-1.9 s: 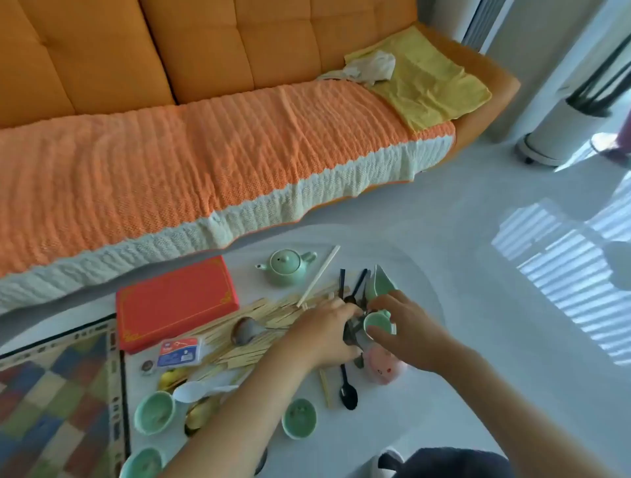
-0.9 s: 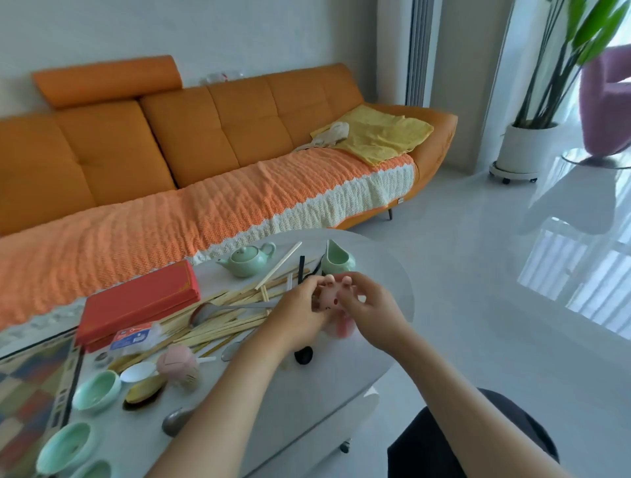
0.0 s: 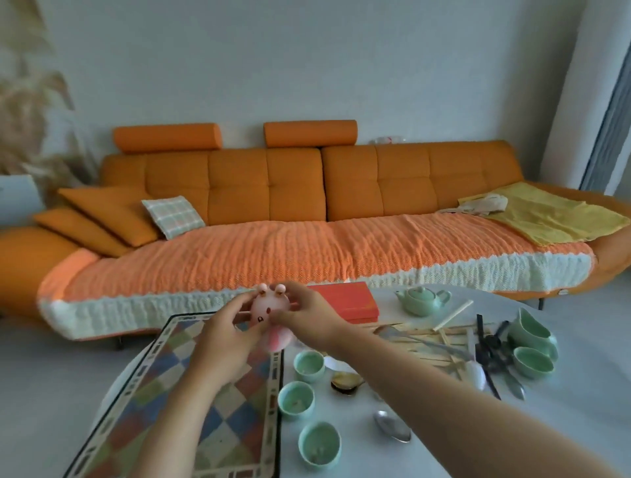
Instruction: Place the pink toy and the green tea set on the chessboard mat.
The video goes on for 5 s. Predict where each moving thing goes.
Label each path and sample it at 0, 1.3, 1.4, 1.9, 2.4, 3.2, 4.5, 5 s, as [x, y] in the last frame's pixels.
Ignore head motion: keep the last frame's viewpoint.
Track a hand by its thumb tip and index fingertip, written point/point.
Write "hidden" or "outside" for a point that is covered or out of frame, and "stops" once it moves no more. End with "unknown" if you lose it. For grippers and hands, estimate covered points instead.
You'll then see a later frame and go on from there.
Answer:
pink rabbit toy: [270, 317] [180, 318] stops
green teacup: [296, 399] [296, 399] [296, 399] [296, 399] [294, 400] [173, 373] [160, 352] [160, 352]
green teacup: [309, 365] [309, 365] [309, 365] [309, 365] [305, 365] [225, 363] [201, 348] [201, 348]
left hand: [281, 317]/[269, 288] [198, 385]/[185, 354] [197, 387]/[186, 354] [223, 359]/[219, 342] [299, 416]/[298, 375] [176, 381]/[165, 365] [250, 341]/[247, 327] [375, 384]/[370, 352]
right hand: [271, 315]/[268, 293] [171, 334]/[185, 310] [169, 332]/[181, 309] [207, 327]/[206, 301] [308, 363]/[286, 341] [215, 375]/[220, 344] [274, 346]/[269, 338] [380, 374]/[366, 352]

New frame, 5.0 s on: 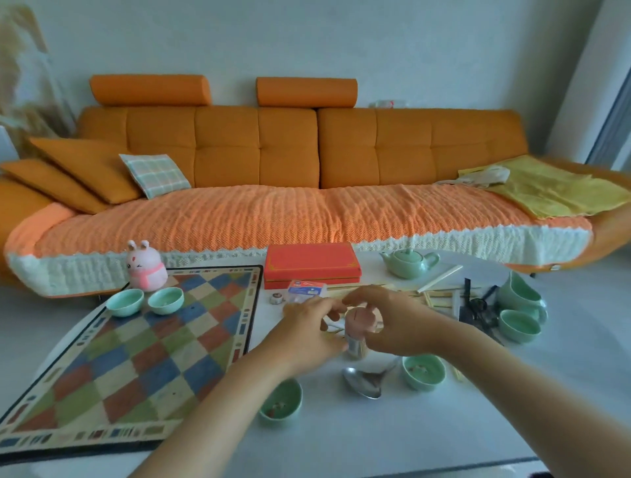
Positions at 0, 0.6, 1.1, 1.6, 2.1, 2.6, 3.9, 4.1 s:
pink-lidded toothpick holder: [359, 330] [329, 298] [232, 282] [196, 274] [176, 273] stops
green teapot: [408, 262] [408, 262] [408, 262] [408, 262] [408, 262] [408, 262] [398, 256] [382, 250]
left hand: [351, 340]/[349, 307] [337, 305]/[328, 278] [230, 284]/[230, 258] [178, 300]/[171, 277] [177, 301]/[168, 282] [287, 278]/[284, 263] [404, 266]/[397, 251] [389, 262]/[385, 238]
right hand: [356, 329]/[343, 307] [324, 297]/[327, 279] [232, 280]/[240, 267] [193, 279]/[204, 258] [172, 287]/[184, 262] [305, 268]/[296, 257] [401, 272]/[408, 247] [387, 269]/[394, 244]

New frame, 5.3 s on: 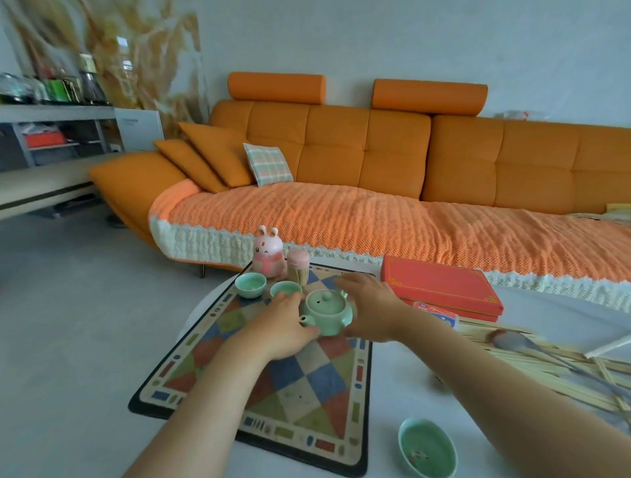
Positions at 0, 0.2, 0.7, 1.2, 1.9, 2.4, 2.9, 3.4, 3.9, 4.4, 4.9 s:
green teapot: [326, 310] [328, 308] [335, 283] [335, 277] stops
green pitcher: outside outside outside outside outside outside outside [560, 315] [372, 315] [336, 320] [331, 311]
green teacup: outside outside outside outside outside outside outside [523, 340] [326, 332] [284, 343] [289, 334]
left hand: [323, 325]/[309, 298] [321, 315]/[313, 300] [329, 295]/[331, 278] [333, 287]/[328, 264] outside outside outside [516, 355]/[501, 316] [330, 346]/[324, 315] [312, 333]/[300, 287] [321, 312]/[320, 302]
right hand: [336, 332]/[334, 277] [330, 331]/[343, 279] [332, 298]/[345, 270] [337, 294]/[346, 260] outside outside outside [548, 338]/[551, 303] [365, 341]/[367, 298] [344, 339]/[329, 293] [341, 325]/[340, 279]

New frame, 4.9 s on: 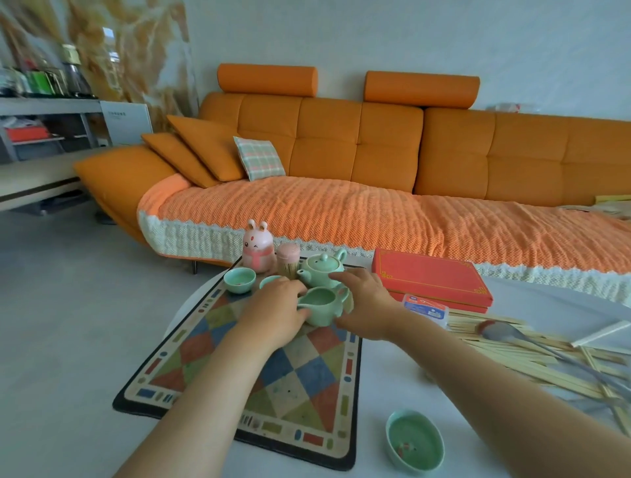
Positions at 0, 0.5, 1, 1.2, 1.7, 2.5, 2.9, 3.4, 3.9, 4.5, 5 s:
green teacup: [278, 329] [283, 320] [235, 322] [222, 320] [215, 307] stops
green teacup: [414, 441] [414, 441] [414, 441] [414, 440] [415, 437] [417, 434] [490, 419] [404, 375] [274, 348] [268, 330] [266, 331]
green teacup: [585, 459] [585, 459] [585, 459] [585, 459] [585, 459] [585, 459] [579, 445] [468, 368] [322, 342] [292, 365] [268, 366]
left hand: [311, 306]/[309, 296] [306, 335]/[285, 288] [245, 347]/[240, 313] [217, 345]/[226, 307] [220, 313]/[210, 289] outside/[431, 407] [528, 468]/[500, 394] [429, 409]/[403, 342] [287, 374]/[276, 338] [257, 348]/[265, 307] [275, 401]/[264, 344]
right hand: [331, 319]/[330, 273] [319, 317]/[323, 272] [251, 318]/[244, 305] [217, 331]/[229, 320] [219, 320]/[231, 303] [508, 429]/[462, 384] outside/[561, 424] [491, 402]/[460, 351] [321, 360]/[309, 319] [284, 393]/[284, 333] [302, 370]/[290, 332]

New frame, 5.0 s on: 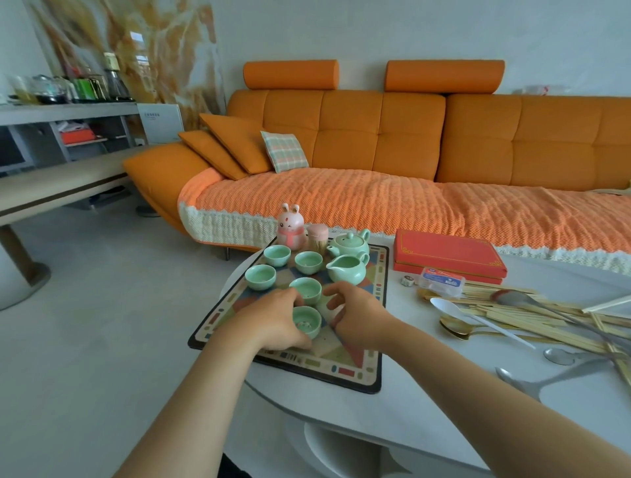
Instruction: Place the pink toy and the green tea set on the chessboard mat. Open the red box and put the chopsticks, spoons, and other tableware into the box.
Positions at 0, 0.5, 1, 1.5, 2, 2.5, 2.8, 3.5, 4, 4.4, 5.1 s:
green teacup: [305, 290] [293, 283] stops
green teacup: [306, 321] [269, 303] [268, 297] [255, 300] stops
clear plastic box with red and blue label: [442, 282] [442, 282] [442, 282] [442, 281] [441, 280] [441, 279] [413, 278] [353, 304] [338, 310] [329, 301] [328, 300]
small round white trinket: [408, 281] [408, 281] [408, 281] [409, 283] [410, 286] [411, 289] [386, 285] [308, 315] [299, 310] stops
left hand: [314, 342]/[303, 301] [276, 315]/[261, 299] [282, 310]/[249, 277] [380, 275]/[376, 251] [393, 275]/[399, 265] [416, 292]/[419, 283] [391, 287]/[395, 279] [313, 311]/[317, 300] [305, 301]/[302, 297] [311, 293]/[311, 279] [457, 278]/[452, 255]
right hand: [335, 322]/[323, 294] [293, 290]/[303, 295] [314, 296]/[319, 288] [406, 274]/[392, 262] [413, 280]/[396, 266] [447, 286]/[436, 266] [420, 287]/[412, 268] [360, 313]/[354, 297] [341, 326]/[332, 301] [331, 316]/[326, 293] [503, 287]/[493, 270]

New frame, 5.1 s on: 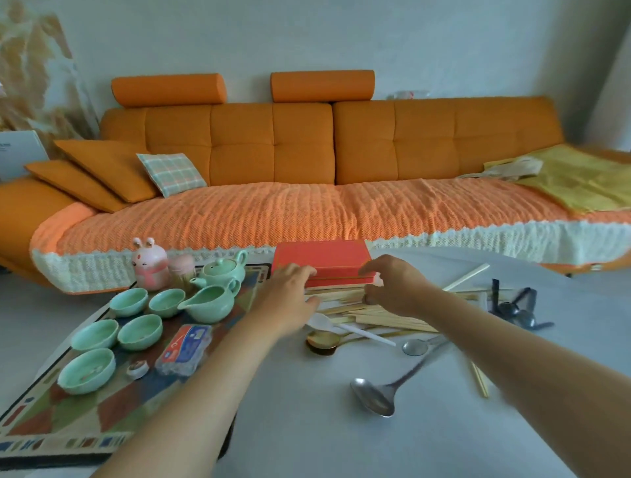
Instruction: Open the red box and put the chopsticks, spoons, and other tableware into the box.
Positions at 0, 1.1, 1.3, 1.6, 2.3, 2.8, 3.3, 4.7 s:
red box lid: [321, 257] [338, 274] [336, 276] [329, 278] [330, 266] [337, 251] [418, 245] [410, 263]
red box base with gold rim: [330, 281] [342, 299] [338, 303] [334, 305] [336, 303] [335, 283] [335, 283] [348, 281]
left hand: [320, 290]/[316, 266] [316, 298]/[317, 274] [316, 302]/[312, 273] [317, 306]/[302, 266] [311, 297]/[292, 246] [318, 254]/[315, 229] [373, 297]/[369, 259] [389, 277]/[380, 258]
right hand: [367, 288]/[359, 273] [371, 289]/[368, 268] [363, 292]/[367, 269] [328, 307]/[320, 257] [321, 297]/[310, 250] [371, 258]/[345, 244] [439, 252]/[420, 222] [420, 270]/[409, 274]

